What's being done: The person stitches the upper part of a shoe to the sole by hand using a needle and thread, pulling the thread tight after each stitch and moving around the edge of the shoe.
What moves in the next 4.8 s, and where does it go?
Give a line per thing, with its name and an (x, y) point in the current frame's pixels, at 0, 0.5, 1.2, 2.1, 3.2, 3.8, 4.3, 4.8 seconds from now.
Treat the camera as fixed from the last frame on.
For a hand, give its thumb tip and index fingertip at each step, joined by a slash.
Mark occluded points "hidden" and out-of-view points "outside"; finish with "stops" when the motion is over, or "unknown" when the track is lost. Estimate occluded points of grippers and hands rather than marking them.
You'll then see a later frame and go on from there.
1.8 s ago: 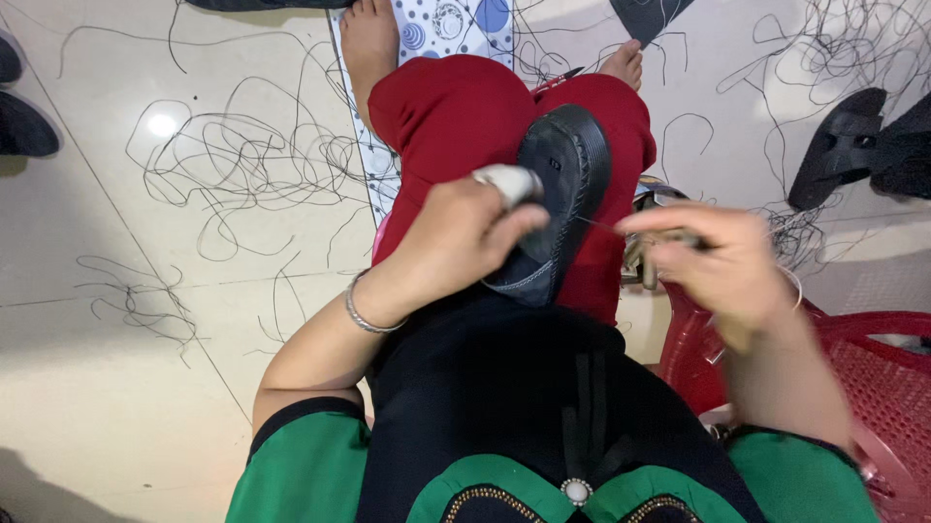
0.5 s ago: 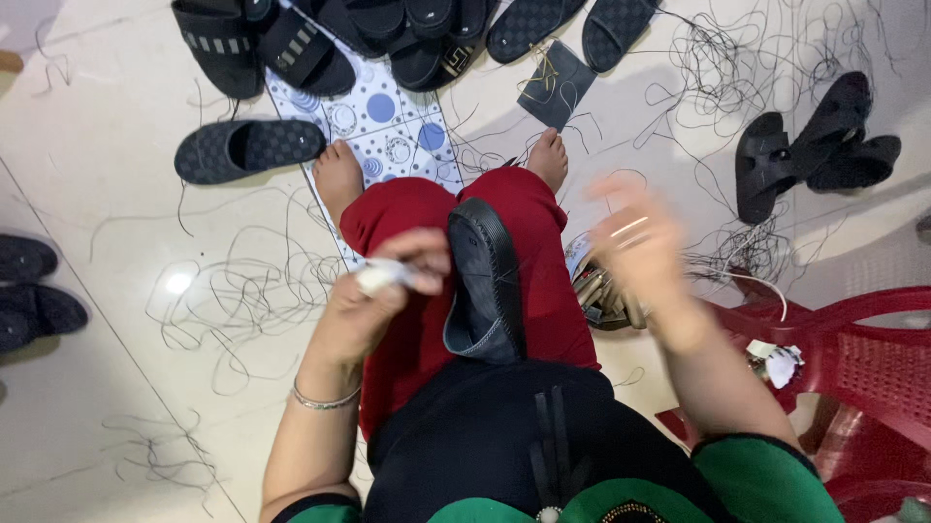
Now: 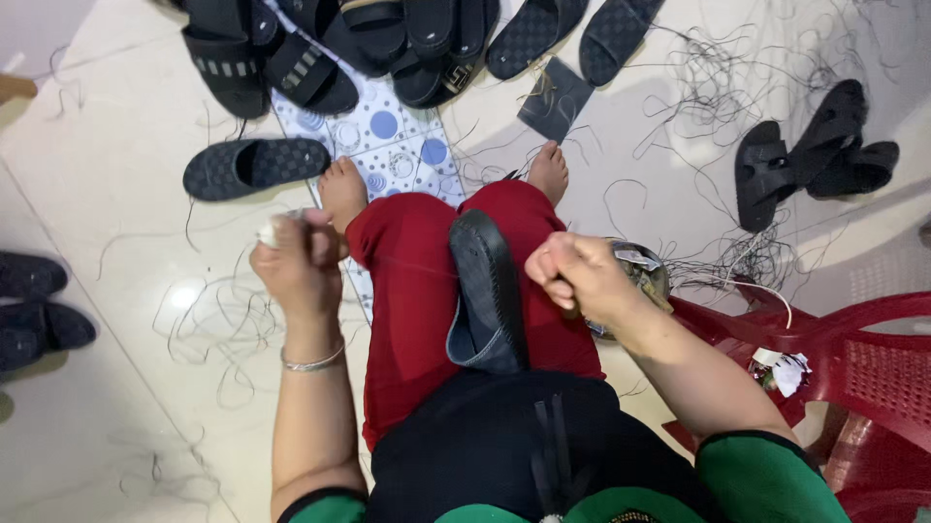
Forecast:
black slide sandal with stitched edge: (486, 293) (486, 293) (487, 275) (499, 281) (491, 288) (486, 275) (475, 272) (422, 241)
stitching awl needle: (570, 298) (570, 278) (503, 265) (518, 270) (575, 292) (563, 290) (568, 282) (573, 273)
black sewing thread: (422, 270) (392, 276) hidden hidden (517, 285) (511, 271) (463, 252) (407, 230)
left hand: (291, 221)/(335, 216) (216, 256)/(221, 268) (510, 298)/(481, 200) (469, 293)/(470, 281) (482, 257)/(466, 265) (478, 245)/(465, 270) (462, 285)/(474, 253) (285, 193)/(320, 152)
right hand: (556, 236)/(550, 274) (572, 285)/(544, 257) (510, 271)/(506, 252) (518, 280)/(506, 246) (537, 276)/(534, 285) (530, 281)/(537, 306) (623, 206)/(619, 196) (526, 279)/(527, 256)

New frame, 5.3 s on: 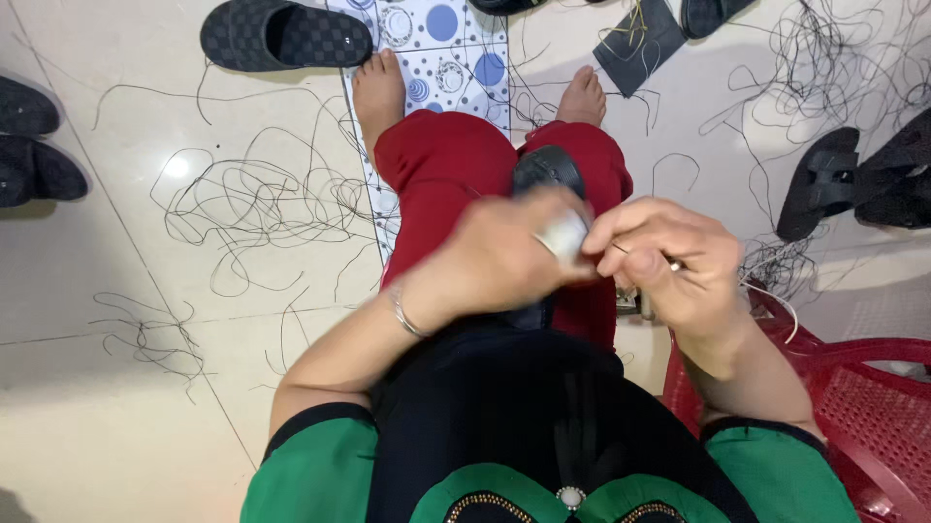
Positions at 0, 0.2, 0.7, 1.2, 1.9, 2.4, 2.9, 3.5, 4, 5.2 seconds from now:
black slide sandal with stitched edge: (541, 203) (541, 203) (533, 226) (543, 227) (535, 231) stops
stitching awl needle: (662, 263) (685, 223) (618, 232) (582, 225) (653, 238) (629, 281) (637, 254) (648, 219) (636, 225) (574, 216)
black sewing thread: (618, 247) (571, 238) (464, 218) (537, 234) (581, 227) (578, 249) (582, 230) (447, 161) (421, 193) (531, 201)
left hand: (571, 258)/(536, 186) (297, 157)/(332, 168) (553, 258)/(536, 142) (525, 261)/(531, 251) (533, 219)/(501, 222) (520, 246)/(535, 205) (472, 264)/(447, 282) (270, 42)/(338, 55) (192, 130)/(212, 125) (524, 214)/(533, 199)
right hand: (636, 236)/(622, 259) (648, 227)/(658, 166) (624, 257)/(576, 221) (575, 231)/(577, 195) (626, 253)/(611, 242) (594, 257)/(580, 266) outside (648, 178)/(628, 216) (635, 234)/(615, 199) (579, 223)/(576, 194)

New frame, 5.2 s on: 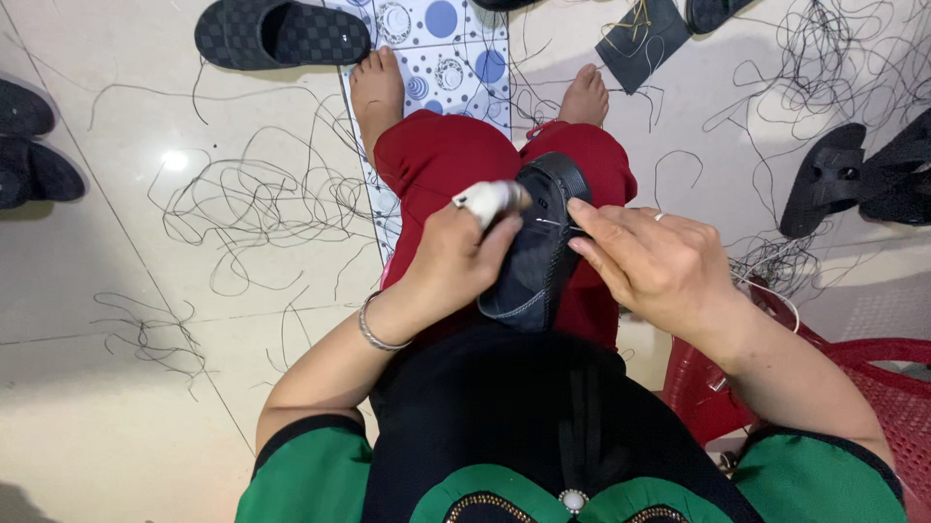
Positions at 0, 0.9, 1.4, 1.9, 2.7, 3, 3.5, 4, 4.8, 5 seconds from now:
stitching awl needle: (576, 230) (603, 242) (615, 247) (682, 236) (632, 220) (588, 220) (638, 226) (644, 284) (655, 242) (644, 208)
black sewing thread: (532, 215) (564, 260) (482, 171) hidden hidden hidden hidden (580, 255) (412, 114) (457, 152)
left hand: (525, 228)/(534, 213) (530, 249)/(549, 197) (399, 148)/(466, 110) (533, 220)/(521, 188) (564, 253)/(551, 151) (544, 246)/(530, 196) (549, 236)/(559, 196) (519, 215)/(522, 183) (318, 25)/(397, 6) (329, 27)/(391, 61)
right hand: (581, 237)/(578, 209) (648, 220)/(632, 223) (592, 255)/(596, 203) (654, 213)/(630, 240) (654, 248)/(587, 213) (582, 229)/(589, 201) (647, 245)/(610, 209) (613, 278)/(588, 284) (609, 239)/(594, 238) (631, 170)/(636, 224)

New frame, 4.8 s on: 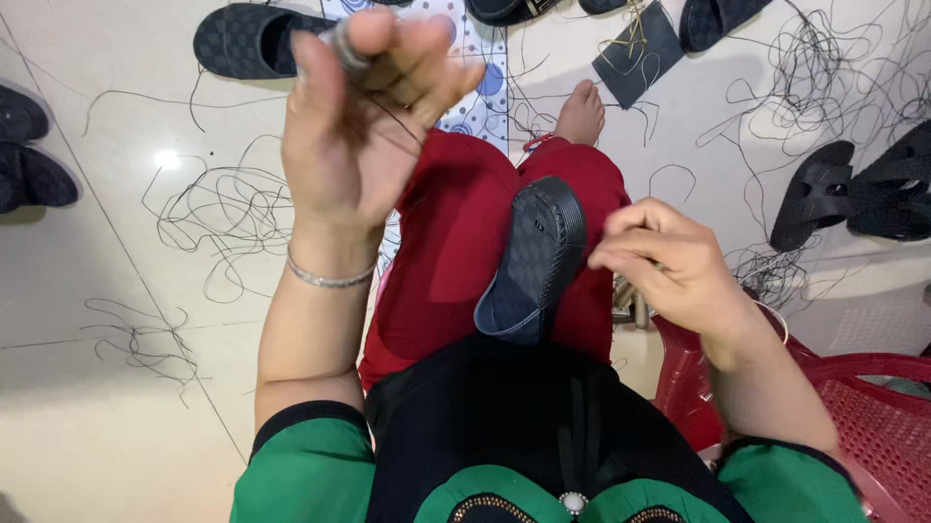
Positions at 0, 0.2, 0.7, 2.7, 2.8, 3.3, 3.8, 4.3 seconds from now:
black slide sandal with stitched edge: (532, 261) (532, 261) (532, 261) (532, 261) (532, 261) (532, 261) (532, 261) (542, 323)
stitching awl needle: (652, 264) (642, 232) (639, 243) hidden hidden (658, 258) (658, 288) (609, 354)
black sewing thread: (415, 138) (459, 174) (401, 203) hidden (669, 191) (409, 163) (607, 258) hidden
left hand: (325, 56)/(404, 40) (333, 51)/(394, 84) (226, 127)/(224, 155) (539, 272)/(543, 234) (502, 252)/(497, 245) (329, 89)/(398, 73) (578, 281)/(566, 217) (362, 258)/(340, 246)
right hand: (606, 260)/(592, 258) (629, 194)/(633, 247) (641, 259)/(606, 225) (672, 213)/(661, 205) (899, 126)/(854, 124) (611, 254)/(596, 257) (616, 273)/(601, 280) (578, 327)/(584, 290)

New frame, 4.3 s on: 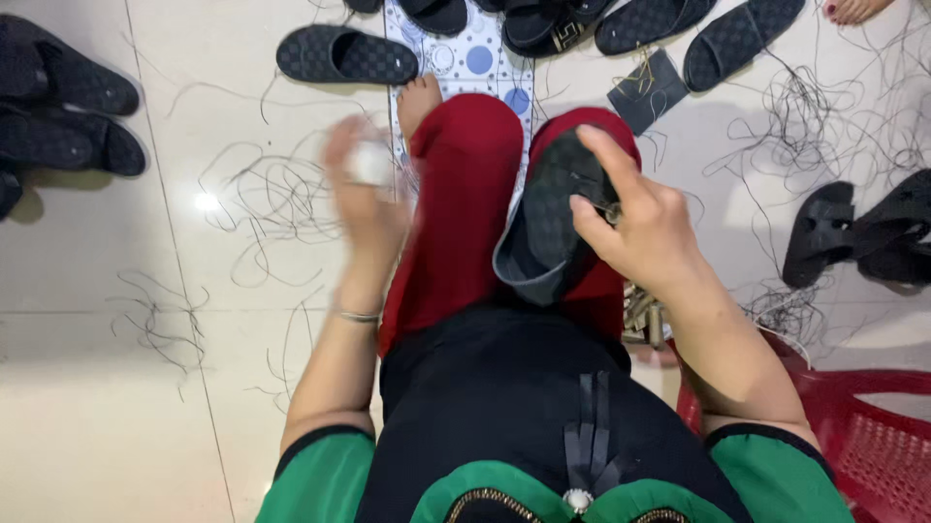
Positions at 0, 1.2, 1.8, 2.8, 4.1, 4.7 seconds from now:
stitching awl needle: (611, 212) (610, 222) (580, 205) (632, 247) (631, 204) (615, 221)
black sewing thread: hidden hidden hidden (583, 222) hidden (465, 203)
left hand: (402, 164)/(389, 140) (566, 239)/(555, 148) (554, 226)/(544, 194) (529, 181)/(536, 173) (485, 165)/(491, 141) (392, 144)/(374, 128)
right hand: (584, 201)/(585, 137) (611, 235)/(580, 213) (580, 215)/(580, 193) (607, 235)/(610, 262) (634, 161)/(621, 208) (635, 234)/(587, 212)

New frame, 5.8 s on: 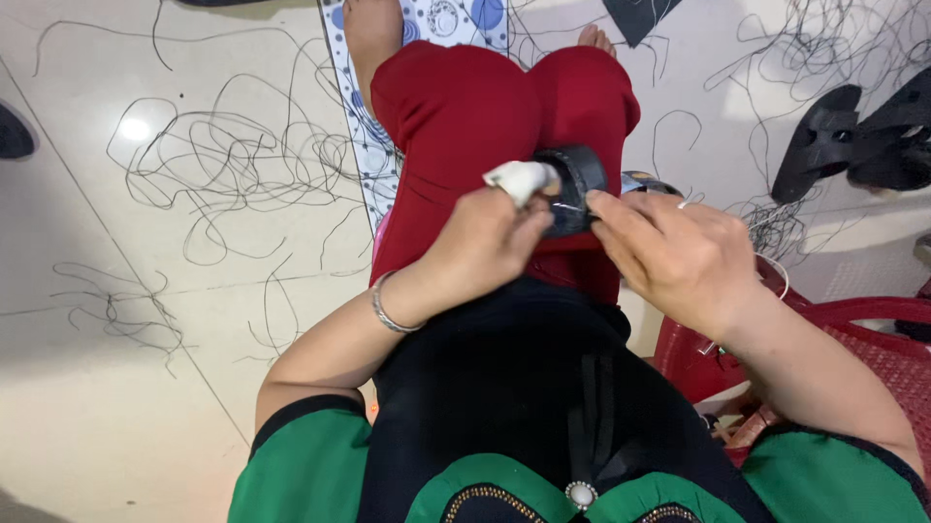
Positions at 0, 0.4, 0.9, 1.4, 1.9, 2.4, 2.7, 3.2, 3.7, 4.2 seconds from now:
stitching awl needle: (585, 211) (680, 221) (611, 205) (585, 221) (698, 232) (641, 219) (666, 215) (643, 216) (596, 212) (655, 211)
black sewing thread: (444, 189) (446, 185) (448, 180) (433, 198) (623, 217) (537, 200) (456, 175) (444, 179) (430, 184) (450, 194)
left hand: (548, 220)/(544, 204) (528, 213)/(531, 183) (556, 229)/(551, 228) (547, 223)/(554, 199) (516, 184)/(528, 165) (511, 192)/(498, 162) (371, 155)/(393, 145) (563, 228)/(554, 214) (542, 239)/(524, 256) (560, 226)/(572, 187)
right hand: (599, 226)/(599, 204) (717, 235)/(690, 204) (635, 211)/(598, 198) (616, 229)/(599, 209) (673, 231)/(654, 205) (650, 229)/(607, 209) (667, 224)/(645, 198) (654, 238)/(600, 210) (599, 223)/(596, 192) (647, 226)/(626, 206)

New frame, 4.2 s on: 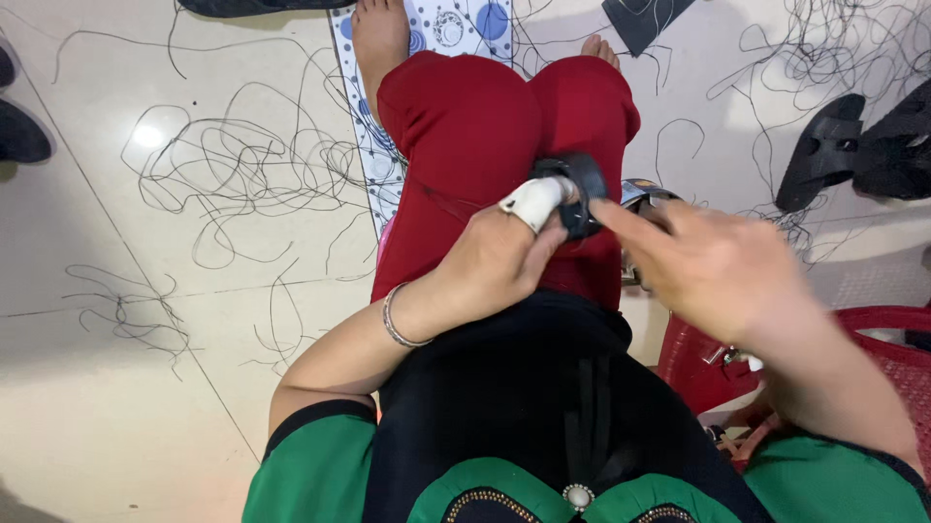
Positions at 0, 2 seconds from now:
black sewing thread: (448, 199) (610, 218)
left hand: (555, 231)/(567, 193) (495, 275)/(461, 275)

